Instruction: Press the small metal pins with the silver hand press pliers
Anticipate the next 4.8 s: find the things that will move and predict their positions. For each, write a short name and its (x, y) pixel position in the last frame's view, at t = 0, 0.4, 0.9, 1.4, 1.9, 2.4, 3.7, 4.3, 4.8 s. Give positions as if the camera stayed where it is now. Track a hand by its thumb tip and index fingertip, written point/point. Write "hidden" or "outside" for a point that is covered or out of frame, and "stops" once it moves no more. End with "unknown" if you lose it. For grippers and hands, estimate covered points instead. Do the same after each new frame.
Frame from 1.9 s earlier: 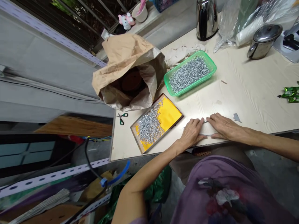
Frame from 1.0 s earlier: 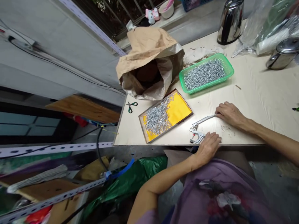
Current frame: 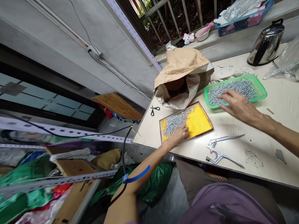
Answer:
silver hand press pliers: (221, 150) (219, 148) (220, 148) (219, 148) (221, 149) (222, 150) (234, 146) (221, 144) (218, 144)
left hand: (188, 134)/(186, 137) (204, 144)/(202, 147) (211, 154)/(208, 157) (211, 156)/(208, 159) (211, 157)/(208, 158) (210, 157)/(208, 158) (233, 148)/(230, 144) (235, 154)/(239, 146) (239, 164)/(245, 161)
right hand: (219, 105)/(214, 100) (227, 156)/(229, 156) (229, 158)/(230, 161) (231, 162)/(228, 163) (231, 161)/(227, 159) (230, 159)/(226, 137) (236, 146)/(237, 146) (236, 147)/(235, 134) (216, 144)/(213, 146)

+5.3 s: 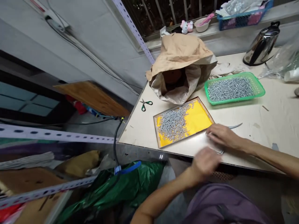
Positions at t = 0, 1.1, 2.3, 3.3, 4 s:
right hand: (210, 132)/(208, 135) (238, 149)/(237, 152) (241, 151)/(235, 152) (235, 152)/(233, 145) (233, 149)/(232, 133)

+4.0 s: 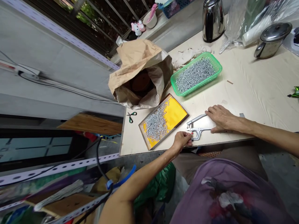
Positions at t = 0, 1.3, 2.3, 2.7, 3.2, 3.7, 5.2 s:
silver hand press pliers: (199, 126) (206, 124) (195, 126) (195, 126) (195, 126) (198, 125) (204, 125)
left hand: (196, 133)/(191, 137) (208, 127)/(210, 121) (164, 125)/(166, 125) (164, 122)/(165, 124) (171, 119)/(171, 121) (193, 131)/(189, 137) (207, 133)/(207, 120)
right hand: (210, 130)/(206, 116) (210, 127)/(210, 119) (183, 128)/(187, 132) (184, 88)/(180, 86) (170, 112)/(169, 116) (209, 130)/(208, 131) (211, 130)/(204, 117)

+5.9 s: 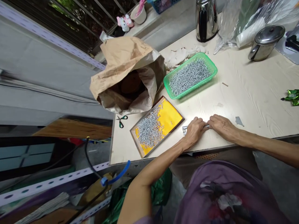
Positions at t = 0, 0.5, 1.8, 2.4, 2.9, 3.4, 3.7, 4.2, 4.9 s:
silver hand press pliers: (204, 128) (196, 128) (195, 129) (195, 128) (194, 128) (196, 129) (196, 129) (202, 129) (206, 129)
left hand: (210, 127)/(205, 128) (212, 135)/(212, 125) (171, 123)/(173, 124) (188, 135)/(185, 137) (189, 137)/(187, 141) (192, 140)/(191, 143) (192, 140)/(191, 143) (205, 134)/(203, 121) (208, 129)/(205, 131)
right hand: (210, 125)/(210, 128) (209, 129)/(204, 115) (172, 96)/(169, 95) (207, 132)/(204, 134) (211, 131)/(208, 136) (207, 135)/(199, 119) (206, 133)/(200, 117) (209, 133)/(203, 121) (209, 126)/(211, 130)

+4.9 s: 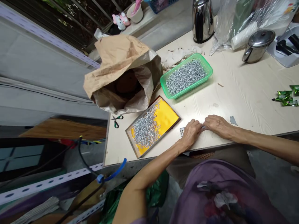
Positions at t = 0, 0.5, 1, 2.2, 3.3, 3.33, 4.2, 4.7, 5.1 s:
silver hand press pliers: (202, 128) (193, 129) (191, 132) (193, 130) (193, 132) (194, 132) (202, 128) (191, 131) (190, 131)
left hand: (204, 128)/(201, 130) (212, 141)/(214, 134) (188, 149)/(188, 148) (189, 140)/(186, 144) (189, 139)/(187, 141) (191, 139)/(189, 138) (206, 127)/(204, 127) (213, 139)/(215, 132) (209, 148)/(216, 149)
right hand: (205, 125)/(207, 129) (204, 111)/(205, 115) (178, 137)/(181, 141) (207, 136)/(205, 139) (206, 133)/(203, 125) (206, 133)/(203, 125) (206, 125)/(207, 126) (197, 112)/(196, 116) (177, 134)/(180, 138)

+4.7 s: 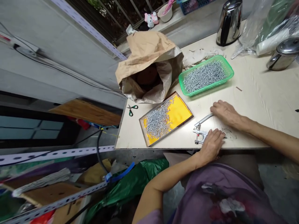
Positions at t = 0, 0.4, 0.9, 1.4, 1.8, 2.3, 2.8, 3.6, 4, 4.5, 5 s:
silver hand press pliers: (204, 129) (202, 129) (200, 131) (205, 128) (205, 128) (205, 129) (204, 128) (207, 128) (212, 127) (213, 129) (204, 130)
left hand: (223, 141)/(226, 135) (218, 150)/(225, 152) (170, 122)/(170, 125) (196, 134)/(196, 136) (197, 136)/(195, 140) (197, 138)/(196, 141) (198, 138)/(196, 141) (206, 135)/(203, 127) (212, 132)/(214, 119) (213, 130)/(212, 131) (224, 146)/(226, 136)
right hand: (211, 112)/(209, 116) (188, 130)/(190, 134) (198, 105)/(192, 104) (218, 134)/(216, 135) (220, 134)/(218, 138) (214, 136)/(209, 116) (215, 135)/(208, 112) (213, 130)/(214, 123) (217, 131)/(213, 121) (218, 127)/(218, 131) (219, 113)/(220, 116)

